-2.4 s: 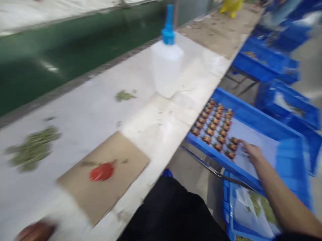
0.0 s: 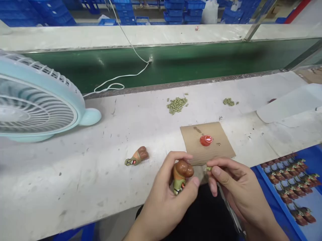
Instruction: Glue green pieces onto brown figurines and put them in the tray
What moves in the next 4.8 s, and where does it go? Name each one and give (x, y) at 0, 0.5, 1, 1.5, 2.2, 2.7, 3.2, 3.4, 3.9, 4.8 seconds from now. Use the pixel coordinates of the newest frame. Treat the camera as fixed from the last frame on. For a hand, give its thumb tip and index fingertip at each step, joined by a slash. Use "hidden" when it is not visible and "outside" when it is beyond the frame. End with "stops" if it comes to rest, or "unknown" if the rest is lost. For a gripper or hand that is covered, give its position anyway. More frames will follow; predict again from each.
brown and green figurine: (181, 175) (186, 182) (186, 177) (187, 177) (193, 173) (198, 176) (198, 175) (198, 176) (199, 178) (178, 168)
small green piece: (208, 169) (201, 177) (214, 156) (211, 138) (213, 144) (208, 163) (204, 164) (204, 164) (205, 167) (180, 155)
left hand: (196, 175)/(194, 161) (203, 177)/(205, 185) (198, 172)/(192, 157) (201, 173)/(198, 172) (199, 173)/(197, 165) (207, 179)/(204, 171) (205, 177)/(205, 167) (206, 177)/(206, 167) (206, 180)/(208, 169) (184, 166)/(182, 164)
right hand: (210, 166)/(207, 165) (204, 176)/(203, 173) (213, 155)/(213, 156) (215, 139)/(211, 140) (214, 143)/(215, 145) (208, 162)/(210, 160) (204, 162)/(206, 160) (204, 162)/(206, 162) (204, 165)/(205, 166) (184, 110)/(179, 111)

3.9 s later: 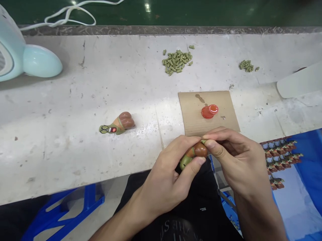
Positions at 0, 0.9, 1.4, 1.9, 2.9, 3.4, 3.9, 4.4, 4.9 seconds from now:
brown and green figurine: (195, 153) (168, 141) (164, 142) (167, 143) (163, 147) (184, 149) (194, 145) (192, 141) (197, 142)
small green piece: (204, 141) (173, 125) (171, 123) (167, 128) (155, 132) (180, 135) (193, 132) (193, 126) (195, 127)
small green piece: hidden hidden hidden hidden (187, 134) (208, 147) (224, 109) (217, 109) (212, 131)
left hand: (203, 156)/(207, 144) (176, 139)/(174, 136) (174, 139)/(173, 136) (180, 140)/(171, 141) (192, 137)/(171, 138) (206, 144)/(193, 142) (211, 144)/(198, 141) (208, 138)/(201, 141) (211, 140)/(210, 136)
right hand: (202, 139)/(204, 140) (184, 70)/(177, 71) (188, 78)/(182, 78) (181, 79)/(175, 82) (187, 134)/(192, 125) (201, 147)/(204, 142) (224, 107)/(227, 104) (219, 108)/(221, 106) (210, 131)/(216, 126)

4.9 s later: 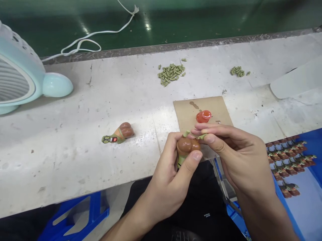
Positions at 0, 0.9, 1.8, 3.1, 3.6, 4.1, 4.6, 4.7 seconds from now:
brown and green figurine: (187, 148) (187, 155) (209, 175) (298, 179) (302, 183) hidden hidden hidden
brown and green figurine: (120, 134) (120, 134) (120, 134) (120, 134) (120, 134) (117, 130) (141, 133) (155, 134)
small green piece: (186, 134) (189, 143) hidden hidden hidden hidden hidden hidden
small green piece: (202, 137) (198, 145) hidden hidden hidden hidden hidden hidden
left hand: (201, 146)/(201, 142) (200, 158)/(196, 149) (221, 172)/(210, 146) unknown
right hand: (200, 137)/(204, 132) (197, 145)/(198, 146) (216, 183)/(205, 168) (293, 170)/(295, 174) unknown

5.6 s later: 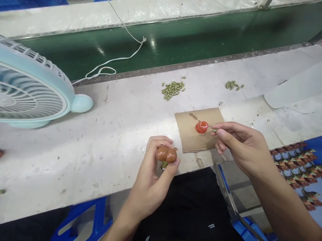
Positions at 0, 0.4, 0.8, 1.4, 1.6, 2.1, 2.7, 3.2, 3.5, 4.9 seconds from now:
brown and green figurine: (166, 157) (175, 153) (180, 156) (194, 163) (197, 164) (197, 162) (203, 164) (203, 164) (199, 169) (205, 170)
small green piece: (211, 127) (210, 125) (206, 136) hidden hidden hidden hidden hidden hidden hidden
left hand: (175, 154)/(174, 152) (180, 152)/(180, 148) (190, 154)/(187, 155) (204, 166)/(202, 173) (202, 168)/(200, 180) (202, 165)/(206, 170) (206, 167)/(201, 183) (207, 171)/(204, 179) (199, 176)/(196, 163) (212, 181)/(201, 179)
right hand: (212, 130)/(211, 129) (211, 125)/(207, 125) (208, 134)/(207, 136) (190, 161)/(190, 158) (196, 163)/(195, 157) (200, 161)/(196, 156) (207, 156)/(199, 157) (209, 160)/(199, 156) (208, 178)/(199, 150) unknown

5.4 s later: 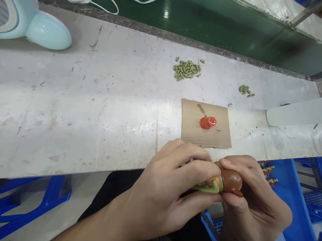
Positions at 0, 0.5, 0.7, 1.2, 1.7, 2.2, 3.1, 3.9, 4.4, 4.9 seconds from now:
brown and green figurine: (221, 182) (196, 166) (189, 164) (175, 177) (177, 174) (176, 162) (172, 155) (146, 129) (129, 110) (116, 133)
left hand: (222, 197)/(219, 181) (206, 179)/(205, 158) (189, 179)/(192, 156) (179, 197)/(178, 169) (180, 194)/(179, 167) (181, 177)/(183, 150) (176, 165)/(180, 152) (146, 130)/(154, 138) (119, 97)/(141, 125) (122, 140)/(134, 127)

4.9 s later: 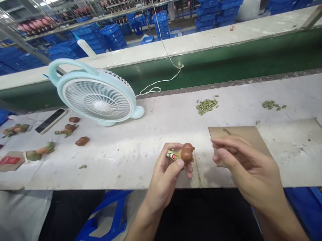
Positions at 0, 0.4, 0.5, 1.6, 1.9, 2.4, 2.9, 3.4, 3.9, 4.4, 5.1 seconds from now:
brown and green figurine: (182, 154) (200, 176) (201, 177) (209, 173) (210, 172) (211, 171) (211, 171) (212, 172) (212, 174) (212, 175) (210, 179)
small green piece: hidden (222, 168) (222, 167) (246, 140) (246, 140) (227, 162) (223, 163) (223, 164) (224, 167) (224, 170) (225, 174)
left hand: (187, 157)/(188, 151) (212, 178)/(211, 173) (213, 178)/(211, 173) (222, 173)/(220, 170) (222, 171)/(220, 166) (224, 171)/(220, 165) (224, 171)/(220, 165) (225, 174)/(222, 167) (226, 177)/(222, 168) (226, 181)/(222, 169) (225, 189)/(227, 171)
right hand: (214, 152)/(209, 142) (220, 168)/(221, 167) (220, 168)/(221, 166) (250, 141)/(244, 140) (251, 142)/(247, 141) (229, 161)/(230, 160) (225, 162)/(225, 162) (224, 164)/(225, 163) (225, 168)/(226, 167) (224, 170)/(224, 170) (222, 173)/(222, 172)

